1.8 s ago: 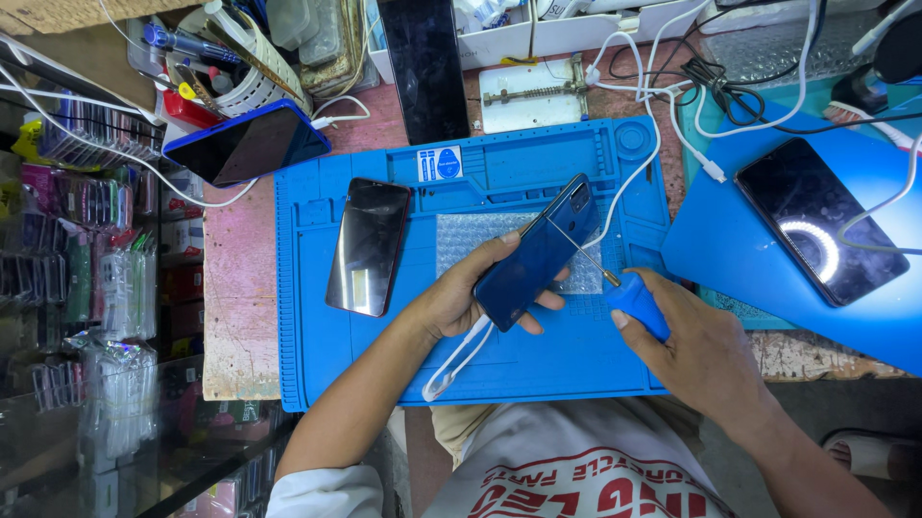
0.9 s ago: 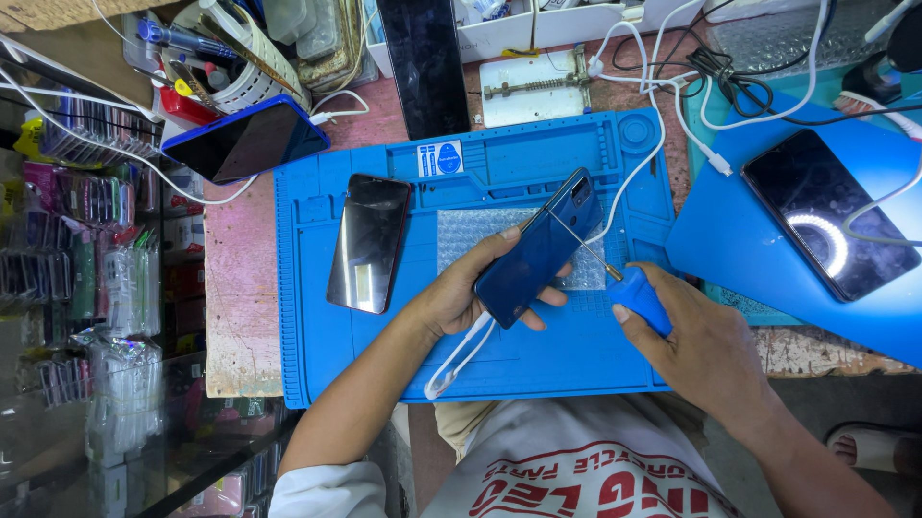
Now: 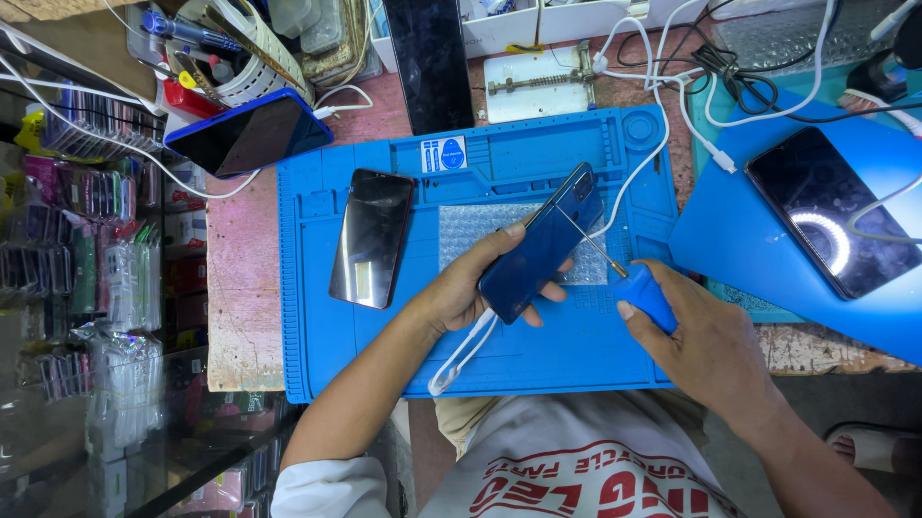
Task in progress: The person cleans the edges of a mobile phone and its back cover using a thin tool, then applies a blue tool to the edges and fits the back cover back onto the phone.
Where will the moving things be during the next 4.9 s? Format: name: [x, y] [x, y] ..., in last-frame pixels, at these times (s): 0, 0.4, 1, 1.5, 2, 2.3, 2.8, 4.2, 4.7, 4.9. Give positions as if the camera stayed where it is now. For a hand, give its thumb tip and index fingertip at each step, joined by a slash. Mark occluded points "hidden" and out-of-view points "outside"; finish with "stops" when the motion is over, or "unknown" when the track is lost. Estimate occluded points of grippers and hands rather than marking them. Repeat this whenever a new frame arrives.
dark blue smartphone: [540, 245] [538, 244] [539, 244] [539, 243] [538, 242] [537, 234] [488, 199] [521, 231] stops
blue rotary tool with thin metal tip: [648, 298] [648, 299] [645, 303] [649, 296] [641, 303] [657, 286] [631, 180] [666, 190] stops
left hand: [516, 225]/[560, 230] [518, 229]/[553, 211] [517, 231]/[550, 209] [517, 230]/[553, 209] [504, 215]/[559, 224] [501, 211]/[556, 217] [443, 194]/[497, 165] [495, 214]/[552, 212] [509, 219]/[546, 196] [503, 217]/[541, 197]
right hand: [624, 311]/[642, 266] [624, 313]/[639, 269] [621, 317]/[639, 268] [626, 311]/[643, 265] [618, 318]/[632, 269] [631, 303]/[652, 255] [597, 194]/[620, 132] [528, 217]/[549, 127] [525, 201]/[548, 138] [542, 180]/[540, 137]

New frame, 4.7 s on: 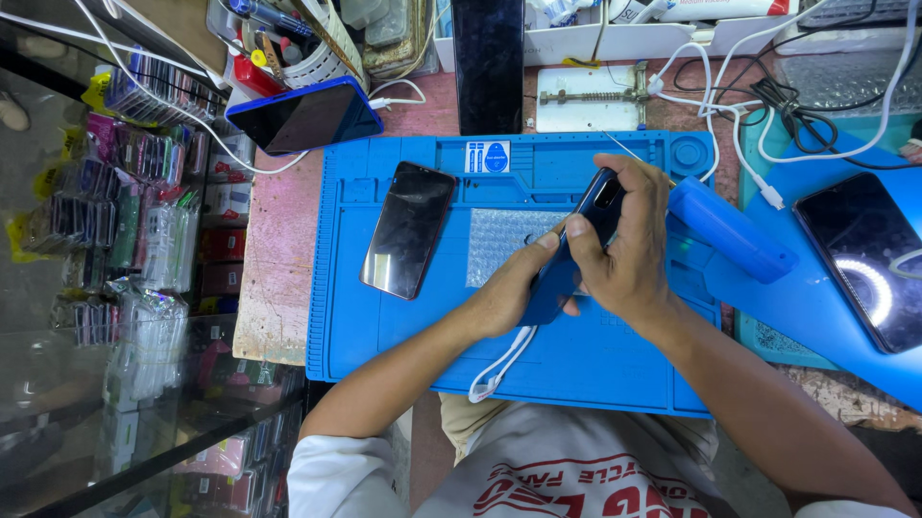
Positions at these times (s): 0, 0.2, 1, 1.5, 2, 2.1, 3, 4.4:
dark blue smartphone: [569, 249] [567, 248] [575, 239] [529, 212] [530, 209] [534, 211] [540, 274] [517, 208]
blue rotary tool with thin metal tip: [722, 226] [722, 226] [722, 226] [722, 226] [722, 226] [722, 226] [722, 226] [674, 234]
left hand: [551, 233]/[589, 214] [545, 230]/[583, 214] [557, 231]/[584, 201] [492, 196]/[557, 207] [472, 197]/[546, 196] [478, 193]/[553, 202] [510, 211]/[581, 246] [485, 181]/[547, 197]
right hand: [572, 217]/[605, 157] [593, 198]/[597, 155] [587, 192]/[612, 175] [559, 212]/[562, 175] [511, 282]/[500, 224] [514, 275]/[504, 219] [547, 231]/[555, 223] [661, 220]/[657, 178]

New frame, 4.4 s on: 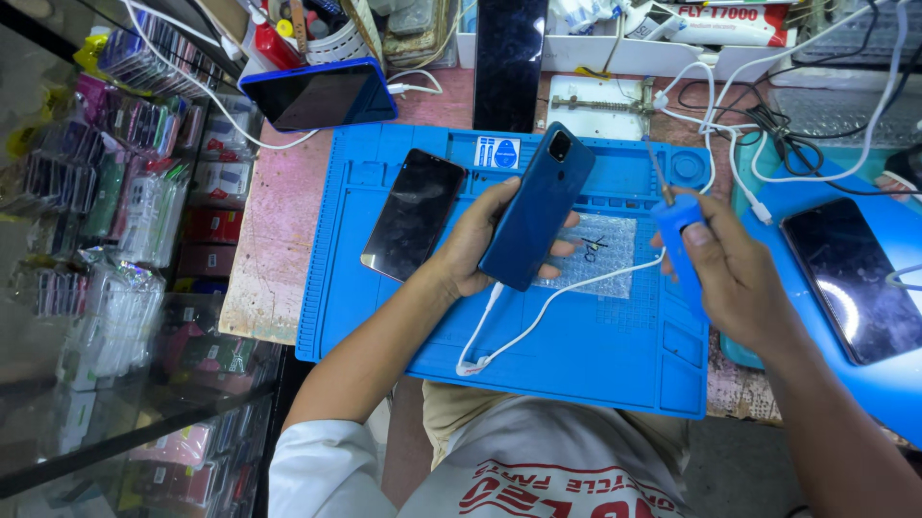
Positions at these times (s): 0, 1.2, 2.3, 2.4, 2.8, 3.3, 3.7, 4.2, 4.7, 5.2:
blue rotary tool with thin metal tip: [684, 248] [640, 275] [634, 277] [633, 279] [630, 282] [626, 287] [627, 288] [637, 287] [633, 289] [629, 296]
left hand: [510, 178]/[567, 201] [527, 195]/[563, 225] [527, 195]/[562, 228] [527, 194]/[562, 233] [521, 194]/[562, 227] [523, 194]/[563, 231] [525, 195]/[564, 210] [526, 193]/[559, 202] [527, 193]/[560, 198] [527, 192]/[556, 214]
right hand: [679, 230]/[676, 192] [623, 286]/[632, 233] [616, 291]/[626, 240] [615, 291]/[624, 241] [613, 295]/[621, 243] [608, 301]/[617, 247] [609, 302]/[616, 249] [618, 301]/[628, 247] [614, 306]/[625, 251] [611, 311]/[621, 257]

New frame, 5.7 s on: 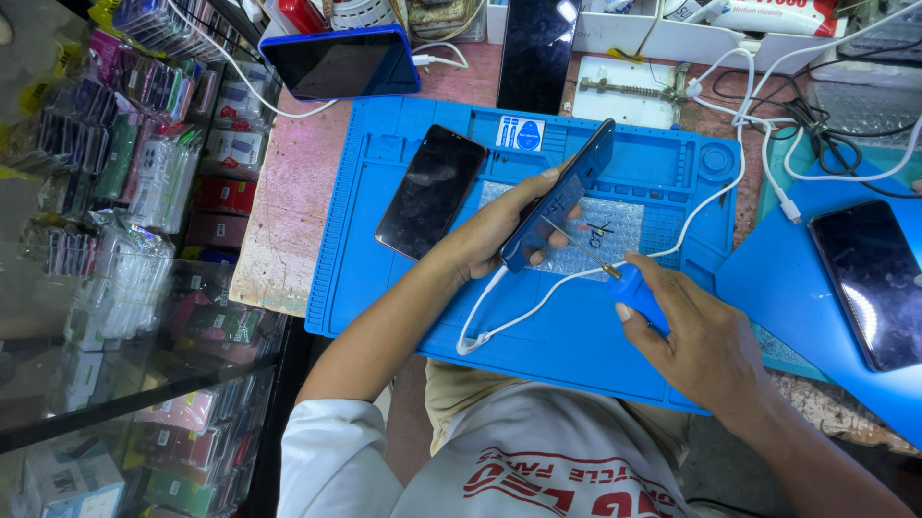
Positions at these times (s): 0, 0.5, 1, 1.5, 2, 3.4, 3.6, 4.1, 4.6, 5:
blue rotary tool with thin metal tip: [643, 298] [631, 308] [657, 281] [702, 237] [704, 238] [676, 261] [675, 262] [661, 271] [647, 282] [641, 289]
left hand: [550, 171]/[577, 199] [547, 171]/[578, 192] [548, 166]/[576, 200] [554, 170]/[588, 166] [555, 167]/[584, 188] [552, 166]/[582, 192] [553, 165]/[580, 197] [544, 160]/[579, 204] [542, 162]/[576, 198] [543, 162]/[575, 197]
right hand: [620, 312]/[632, 255] [610, 321]/[621, 262] [633, 295]/[651, 238] [678, 248]/[706, 193] [677, 249]/[704, 194] [652, 274]/[674, 217] [652, 274]/[672, 219] [641, 285]/[660, 231] [628, 297]/[644, 242] [620, 305]/[634, 248]

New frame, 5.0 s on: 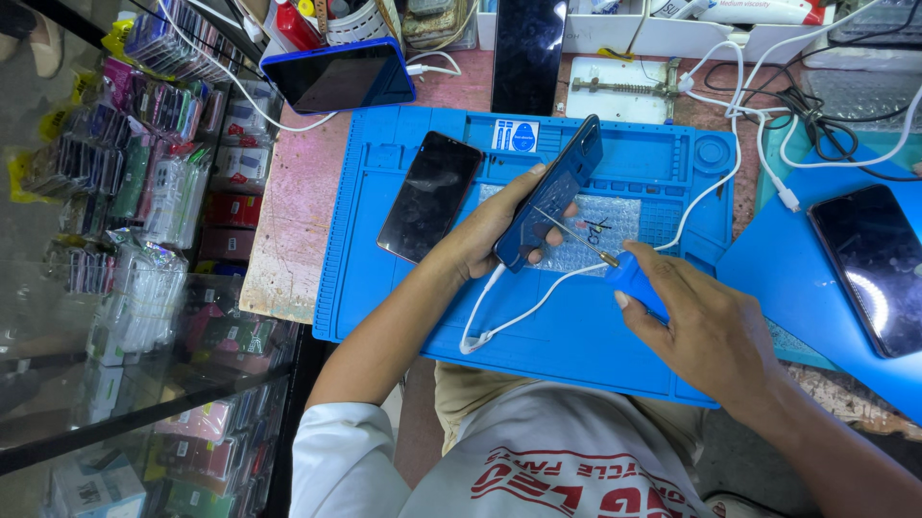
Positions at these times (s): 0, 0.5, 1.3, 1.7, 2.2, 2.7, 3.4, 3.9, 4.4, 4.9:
dark blue smartphone: [549, 194] [550, 195] [545, 160] [455, 187] [449, 203] [453, 203] [455, 202] [452, 199] [441, 197] [439, 195]
blue rotary tool with thin metal tip: [640, 285] [649, 277] [658, 283] [577, 320] [571, 316] [565, 313] [565, 314] [577, 316] [575, 323] [572, 323]
left hand: [538, 164]/[572, 198] [543, 163]/[576, 209] [516, 142]/[570, 147] [399, 167]/[451, 131] [387, 185]/[457, 141] [390, 186]/[460, 144] [393, 183]/[465, 145] [393, 183]/[463, 141] [379, 181]/[447, 140] [378, 179]/[445, 139]
right hand: [620, 301]/[631, 245] [631, 293]/[643, 238] [648, 283]/[650, 234] [560, 330]/[571, 276] unknown

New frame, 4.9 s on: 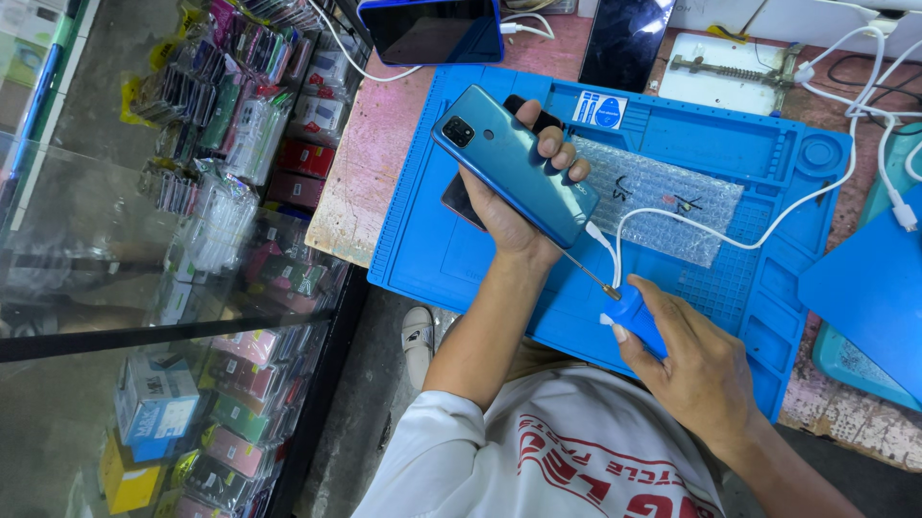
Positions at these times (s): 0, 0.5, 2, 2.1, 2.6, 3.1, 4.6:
dark blue smartphone: [516, 168] [527, 173] [533, 171] [533, 171] [571, 176] [602, 174] [640, 212]
blue rotary tool with thin metal tip: [638, 319] [627, 310] [626, 298] [626, 298] [697, 278] [733, 256] [859, 230]
left hand: [456, 144]/[533, 109] [466, 152]/[548, 114] [469, 150]/[557, 114] [469, 151]/[559, 114] [482, 140]/[634, 120] [592, 170]/[622, 111] [637, 181]/[681, 207]
right hand: [618, 330]/[634, 277] [605, 318]/[622, 266] [602, 307]/[622, 254] [602, 308]/[621, 254] [668, 290]/[699, 230] [679, 258]/[725, 216] [800, 230]/[890, 176]

